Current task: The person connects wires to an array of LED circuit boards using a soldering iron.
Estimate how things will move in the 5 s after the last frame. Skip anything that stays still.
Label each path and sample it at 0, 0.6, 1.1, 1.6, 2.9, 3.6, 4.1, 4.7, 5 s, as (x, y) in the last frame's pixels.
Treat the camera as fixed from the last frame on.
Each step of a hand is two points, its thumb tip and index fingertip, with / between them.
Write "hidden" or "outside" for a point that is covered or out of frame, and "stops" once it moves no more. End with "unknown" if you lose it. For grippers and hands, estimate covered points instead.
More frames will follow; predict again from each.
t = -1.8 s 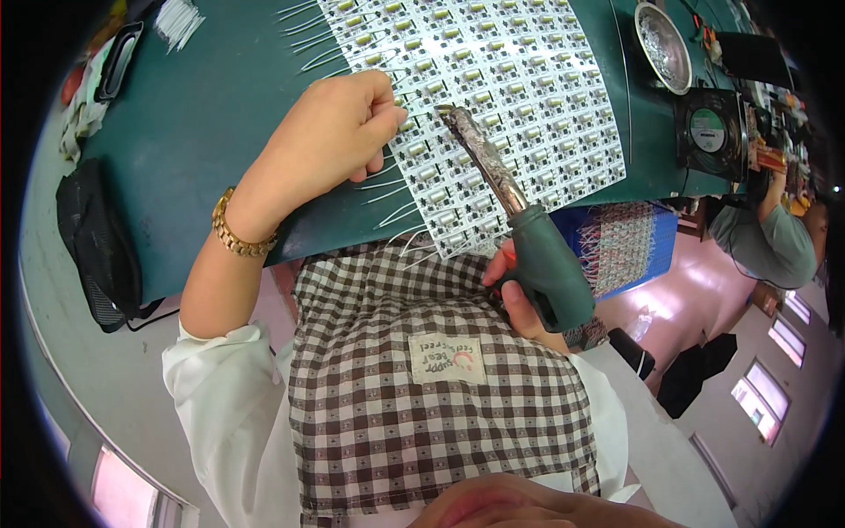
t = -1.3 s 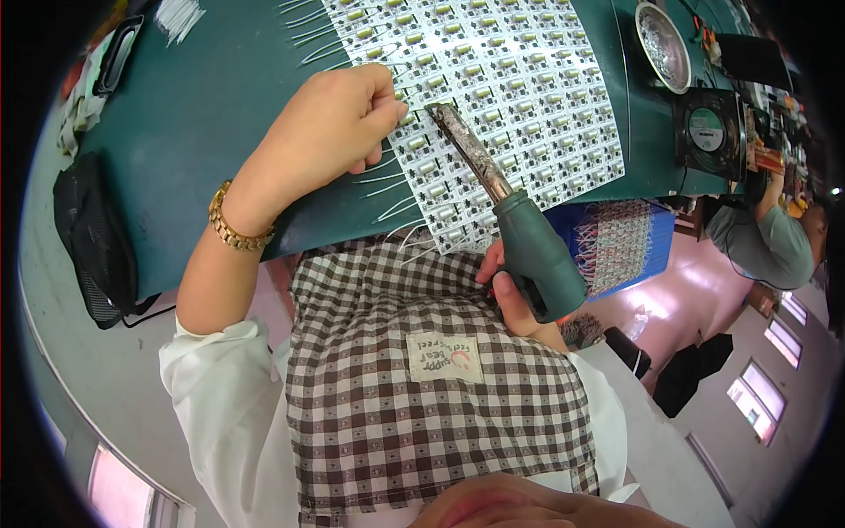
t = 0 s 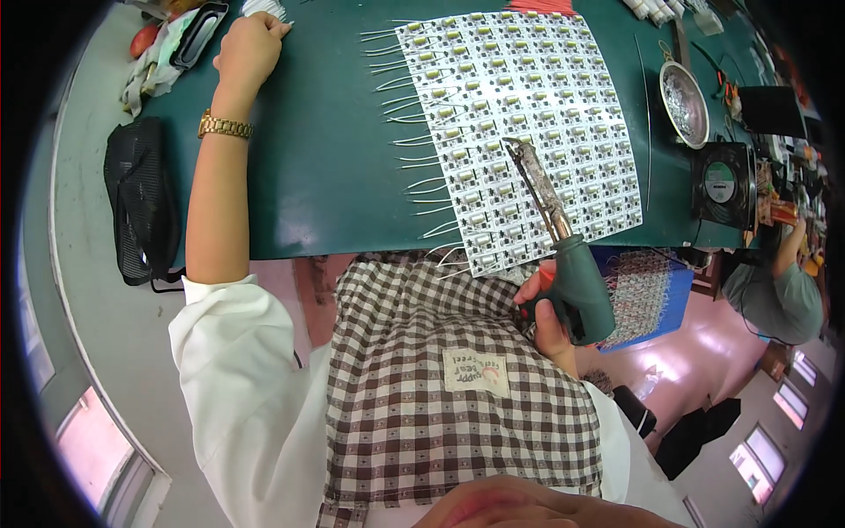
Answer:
green soldering gun: (574, 261) (561, 266) (562, 264) (571, 274) (574, 271) (570, 279) (576, 284) (558, 277) (565, 283)
small bunch of short white wires: hidden (314, 1) (469, 151) (469, 153) (470, 157) (473, 154) (478, 164) stops
left hand: (286, 27)/(275, 28) (310, 11)/(308, 8) (469, 158)/(455, 158) (459, 161)/(446, 168) (460, 168)/(445, 173) (468, 162)/(454, 169) (468, 166)/(449, 168) stops
right hand: (533, 302)/(541, 260) (527, 308)/(537, 264) (525, 301)/(538, 263) (533, 319)/(538, 269) (531, 318)/(538, 269) (532, 319)/(536, 276) (543, 335)/(549, 285) (528, 324)/(527, 306) (525, 328)/(525, 306)

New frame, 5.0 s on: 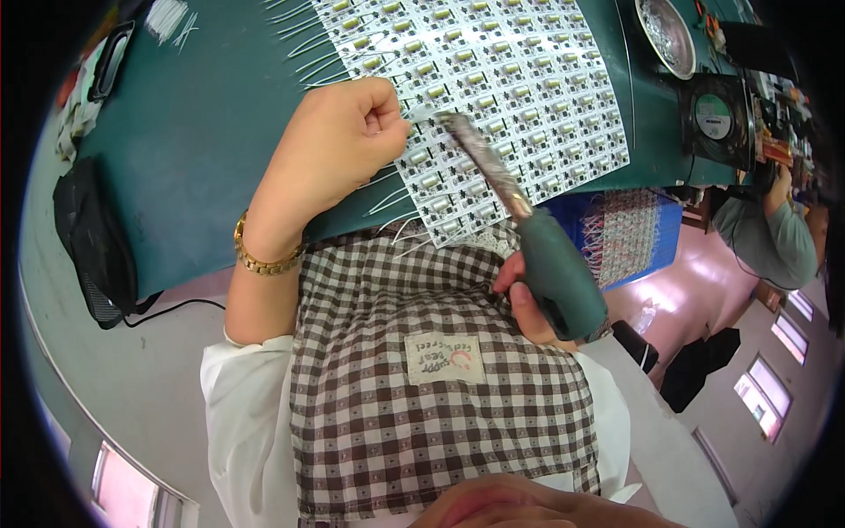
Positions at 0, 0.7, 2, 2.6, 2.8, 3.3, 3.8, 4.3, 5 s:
green soldering gun: (544, 239) (565, 240) (547, 252) (557, 255) (563, 257) (547, 254) (542, 257) (574, 268) (573, 247)
small bunch of short white wires: (413, 119) (384, 85) (410, 134) (408, 125) (418, 128) (428, 141) (432, 141) (431, 137) hidden
small bunch of short white wires: (186, 30) (186, 30) (186, 30) (186, 30) (186, 30) (186, 30) (186, 30) (186, 30) (202, 22)
left hand: (402, 125)/(379, 136) (379, 94)/(366, 107) (401, 144)/(382, 156) (400, 126)/(384, 139) (410, 136)/(393, 145) (417, 144)/(392, 152) (421, 144)/(396, 153) (419, 140)/(396, 147) (242, 17)/(224, 26)
right hand: (506, 293)/(502, 270) (519, 296)/(525, 240) (510, 301)/(511, 257) (518, 304)/(521, 255) (521, 310)/(522, 259) (519, 311)/(514, 277) (509, 312)/(512, 288) (535, 312)/(542, 259) (529, 291)/(534, 253)

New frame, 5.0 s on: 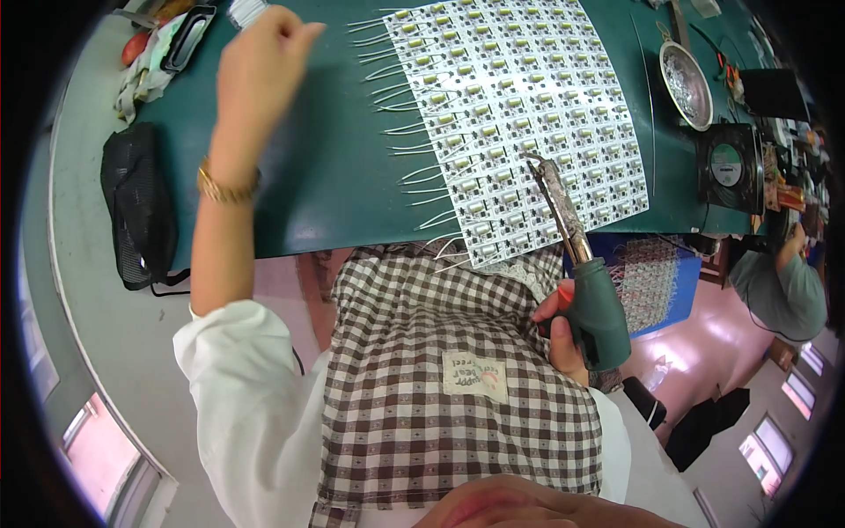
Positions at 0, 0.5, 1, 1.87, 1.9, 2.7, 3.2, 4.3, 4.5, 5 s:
green soldering gun: (591, 282) (574, 271) (571, 280) (577, 294) (575, 294) (550, 293) (574, 298) (591, 284) (579, 298) (573, 296)
small bunch of short white wires: (282, 30) (282, 29) (499, 182) (498, 175) (496, 176) (493, 177) (487, 176) (497, 180) stops
left hand: (319, 35)/(300, 40) (269, 37)/(262, 36) (457, 177)/(458, 174) (472, 182)/(455, 187) (473, 183)/(456, 187) (470, 186)/(451, 189) stops
right hand: (548, 321)/(555, 287) (537, 309)/(551, 265) (543, 316)/(550, 277) (534, 320)/(544, 300) (535, 321)/(544, 302) (518, 326)/(530, 297) (530, 321)/(534, 302) (560, 339)/(556, 281) (546, 334)/(543, 326) (540, 334)/(541, 326)

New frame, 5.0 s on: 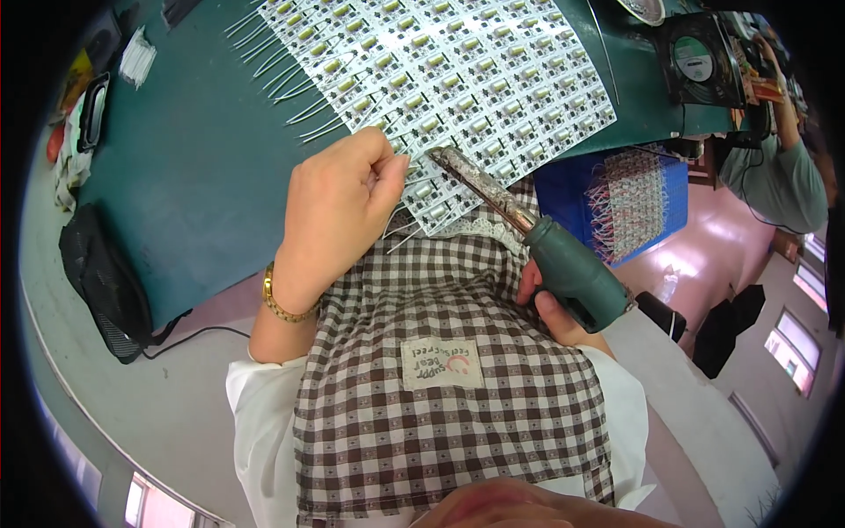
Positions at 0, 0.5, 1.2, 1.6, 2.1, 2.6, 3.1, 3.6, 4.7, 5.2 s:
green soldering gun: (556, 247) (573, 260) (575, 257) (560, 259) (550, 254) (574, 260) (572, 257) (576, 275) (546, 278) (569, 270)
small bunch of short white wires: (412, 156) (413, 153) (416, 174) (420, 164) (418, 163) (417, 162) (409, 172) (437, 185) stops
left hand: (401, 162)/(378, 175) (402, 163)/(381, 174) (405, 180)/(381, 196) (412, 172)/(392, 183) (409, 172)/(389, 184) (410, 170)/(389, 183) (398, 179)/(380, 184) (426, 192)/(411, 200) (426, 197)/(412, 213) (420, 190)/(405, 205)
right hand: (528, 297)/(527, 287) (537, 306)/(532, 268) (547, 316)/(543, 249) (534, 314)/(525, 260) (521, 301)/(519, 289) (538, 318)/(536, 257) (539, 312)/(537, 248) (546, 324)/(541, 274) (518, 322)/(519, 297) (538, 314)/(535, 266)

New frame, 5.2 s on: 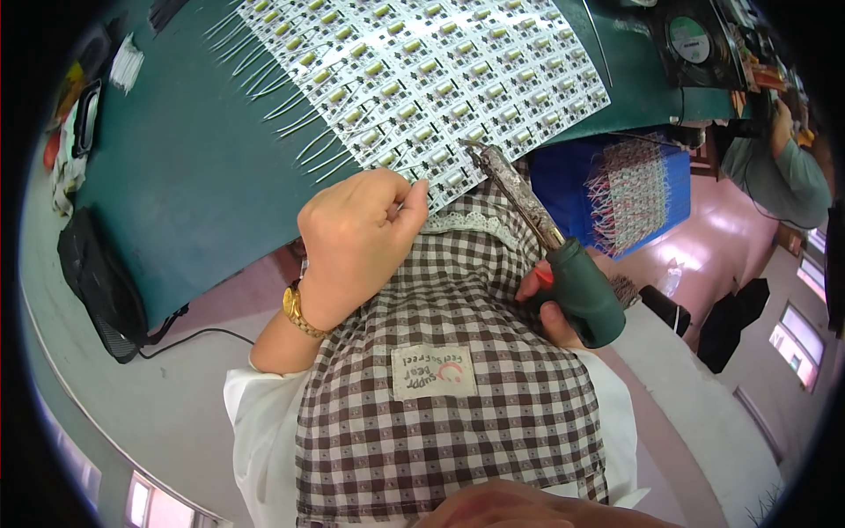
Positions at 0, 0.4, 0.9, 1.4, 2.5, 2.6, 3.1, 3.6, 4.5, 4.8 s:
green soldering gun: (572, 267) (589, 229) (631, 171) (652, 134) (630, 87) (632, 88) (623, 91) (615, 90) (600, 95) (593, 91)
white LED circuit board panel: (421, 69) (421, 69) (421, 69) (427, 69) (372, 114) stops
left hand: (414, 184)/(398, 199) (423, 204)/(401, 208) (440, 182)/(470, 140) (381, 202)/(419, 174) outside unknown
right hand: (540, 313)/(535, 263) (560, 277)/(556, 230) (600, 227)/(583, 170) (627, 174)/(609, 135) (608, 116)/(578, 85) (604, 120)/(577, 87) (576, 123)/(569, 88) (570, 129)/(565, 96) (559, 133)/(549, 96) (549, 134)/(535, 93)

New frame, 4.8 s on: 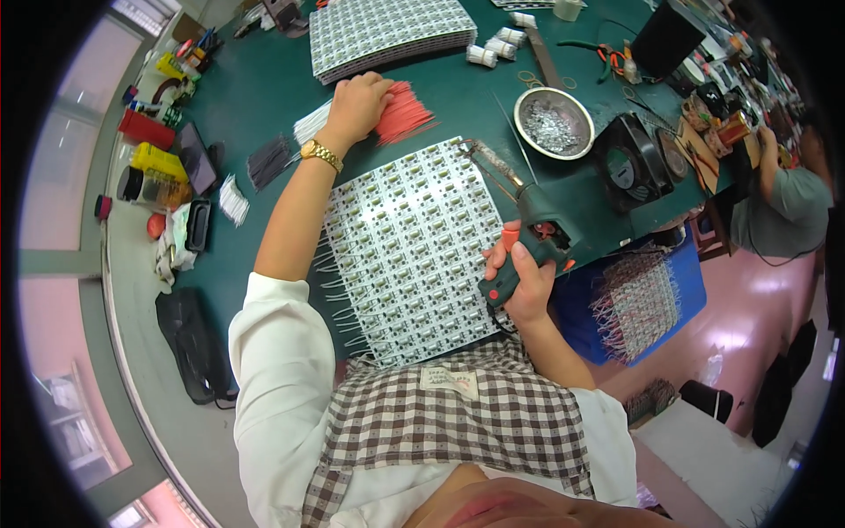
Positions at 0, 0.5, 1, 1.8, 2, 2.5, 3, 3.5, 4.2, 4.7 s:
green soldering gun: (537, 213) (526, 222) (535, 196) (465, 178) (429, 116) (458, 190) (454, 204) stops
small bunch of short white wires: hidden hidden hidden (322, 170) (357, 157) (367, 173) stops
left hand: (387, 95)/(393, 83) (238, 219)/(234, 207) (255, 211)/(248, 211) (317, 172)/(317, 167) (351, 163)/(351, 164) (362, 176)/(356, 182) (365, 182)/(358, 187) stops
right hand: (516, 246)/(507, 226) (504, 264)/(501, 236) (520, 236)/(513, 216) (457, 229)/(451, 208) (423, 167)/(417, 148) (446, 237)/(444, 214) (444, 255)/(444, 239) stops

